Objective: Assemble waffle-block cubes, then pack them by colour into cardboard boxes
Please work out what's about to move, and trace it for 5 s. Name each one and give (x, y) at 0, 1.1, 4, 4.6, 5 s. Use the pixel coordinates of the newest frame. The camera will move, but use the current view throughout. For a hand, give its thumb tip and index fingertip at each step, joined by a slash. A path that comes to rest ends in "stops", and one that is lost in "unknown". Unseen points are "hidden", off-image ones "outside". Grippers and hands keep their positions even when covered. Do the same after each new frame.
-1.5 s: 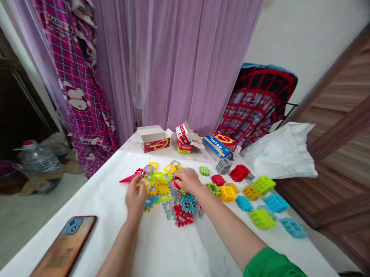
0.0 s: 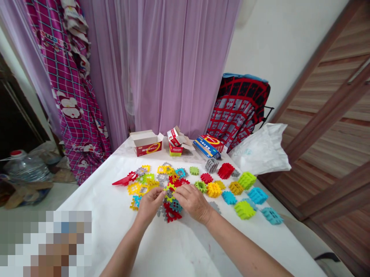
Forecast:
green window tile: (170, 194) (180, 198) (250, 174) stops
left hand: (168, 191)/(165, 194) (173, 197)/(170, 203) (158, 195)/(155, 197) (158, 192)/(158, 197) (158, 194)/(159, 200)
right hand: (177, 197)/(173, 197) (185, 206)/(183, 193) (262, 178)/(255, 172) (208, 198)/(201, 194) (204, 205)/(196, 201)

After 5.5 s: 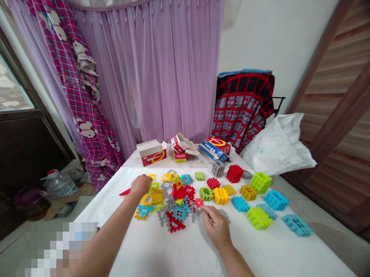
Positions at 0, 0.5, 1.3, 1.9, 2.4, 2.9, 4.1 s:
green window tile: (154, 185) (158, 184) (166, 181) (190, 194) (188, 199) (186, 202) (179, 199)
right hand: (206, 212)/(199, 209) (206, 212)/(199, 208) (207, 212)/(199, 208) (198, 203)/(195, 204) (196, 207)/(194, 208) (195, 211)/(191, 211) unknown

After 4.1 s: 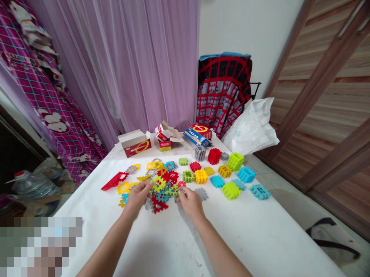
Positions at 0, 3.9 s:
green window tile: (160, 184) (234, 155)

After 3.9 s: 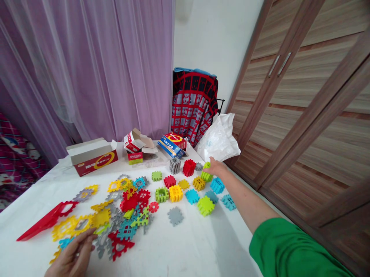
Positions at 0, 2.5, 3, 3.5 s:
right hand: (204, 170)/(210, 159) (209, 174)/(213, 162) (216, 165)/(220, 158) (210, 196)/(204, 193)

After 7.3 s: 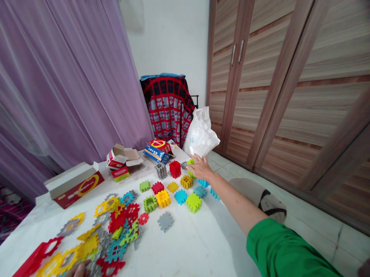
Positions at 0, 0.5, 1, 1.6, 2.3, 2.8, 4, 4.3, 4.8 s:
yellow frame tile: (105, 207) (105, 207) (105, 207) (105, 207) (101, 212) (96, 230) (97, 252) (100, 258) (158, 198)
right hand: (187, 167)/(186, 169) (196, 154)/(192, 158) (212, 170)/(202, 174) (135, 230)/(137, 240) (104, 217)/(99, 214) (94, 231)/(94, 224) (98, 254)/(94, 243) (104, 265)/(100, 245) (160, 208)/(154, 193)

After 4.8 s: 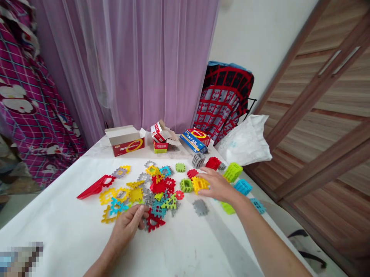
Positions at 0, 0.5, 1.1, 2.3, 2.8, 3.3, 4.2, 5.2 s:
yellow frame tile: (121, 195) (121, 195) (121, 195) (121, 195) (122, 193) (121, 180) (133, 201) (203, 181)
left hand: (146, 206)/(148, 212) (147, 207)/(148, 213) (148, 208)/(148, 215) (113, 195)/(121, 202) (78, 197)/(91, 197) (93, 194)/(101, 194) (127, 199)/(126, 200) (111, 194)/(116, 198)
right hand: (199, 192)/(195, 177) (204, 192)/(199, 177) (204, 195)/(198, 176) (186, 182)/(182, 177) (121, 191)/(121, 189) (125, 181)/(122, 181) (143, 208)/(132, 191) (205, 190)/(200, 176)

